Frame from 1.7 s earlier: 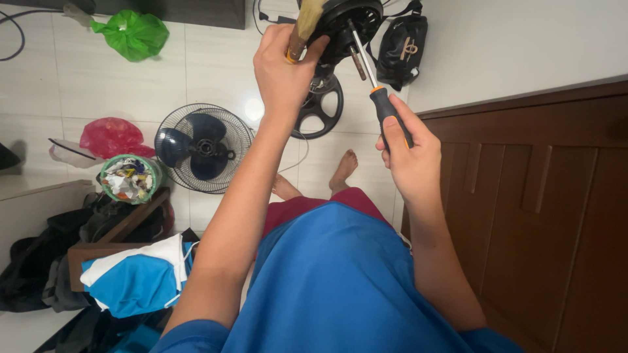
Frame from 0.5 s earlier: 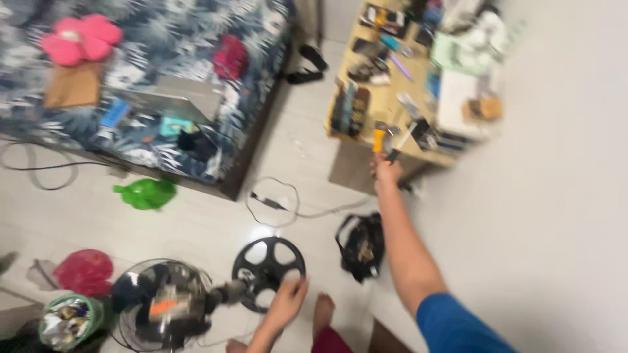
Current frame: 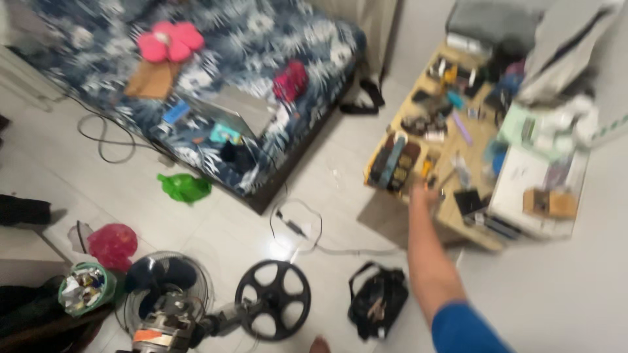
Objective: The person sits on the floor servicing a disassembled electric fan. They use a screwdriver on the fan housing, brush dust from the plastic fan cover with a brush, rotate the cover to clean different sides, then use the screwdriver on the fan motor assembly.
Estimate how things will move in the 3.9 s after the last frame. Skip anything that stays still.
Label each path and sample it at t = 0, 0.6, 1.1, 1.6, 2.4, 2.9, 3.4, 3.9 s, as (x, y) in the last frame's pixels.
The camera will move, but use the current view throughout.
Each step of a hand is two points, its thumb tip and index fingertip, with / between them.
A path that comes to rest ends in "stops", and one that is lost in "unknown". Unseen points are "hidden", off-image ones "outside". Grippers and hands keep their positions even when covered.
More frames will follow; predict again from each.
black and orange screwdriver: (438, 186) (278, 314) outside outside outside outside stops
yellow-handled paintbrush: (428, 165) (411, 191) hidden hidden hidden hidden hidden hidden
left hand: (247, 341)/(246, 338) (149, 322)/(145, 310) (153, 352)/(145, 335) (150, 350)/(144, 335) (155, 345)/(151, 330) (158, 349)/(151, 335) stops
right hand: (423, 160)/(429, 173) (269, 332)/(270, 310) outside outside outside outside stops

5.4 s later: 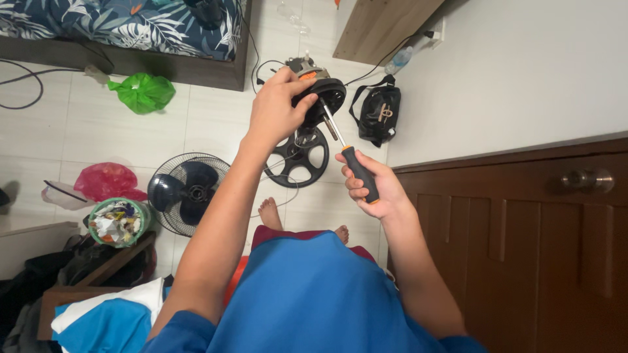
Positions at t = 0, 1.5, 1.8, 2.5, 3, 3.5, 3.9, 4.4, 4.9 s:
left hand: (314, 97)/(314, 82) (340, 136)/(338, 142) (344, 137)/(345, 142) (336, 131)/(344, 136) (336, 133)/(348, 133) (338, 133)/(346, 132) (336, 132)/(346, 129) (338, 129)/(347, 126) (337, 127)/(346, 123)
right hand: (360, 153)/(339, 158) (339, 173)/(351, 150) (347, 168)/(356, 147) (359, 192)/(364, 180) (377, 189)/(361, 182) (348, 202)/(360, 177) (368, 194)/(367, 176) (356, 196)/(364, 176) (365, 191)/(364, 176)

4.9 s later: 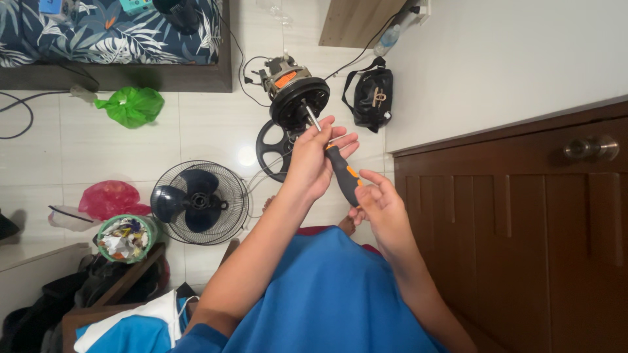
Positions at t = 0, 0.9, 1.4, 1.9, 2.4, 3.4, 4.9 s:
black and orange screwdriver: (331, 148) (338, 149) (338, 151) (338, 150) (335, 152) (336, 152) (335, 160)
left hand: (326, 126)/(335, 120) (332, 135)/(342, 128) (345, 144)/(348, 140) (342, 151)/(343, 143) (332, 153)/(337, 145) (340, 150)/(337, 144) (334, 158)/(338, 151)
right hand: (360, 189)/(359, 173) (382, 182)/(371, 170) (353, 199)/(365, 174) (373, 188)/(374, 166) (360, 188)/(354, 176) (351, 196)/(366, 177) (355, 202)/(354, 185)

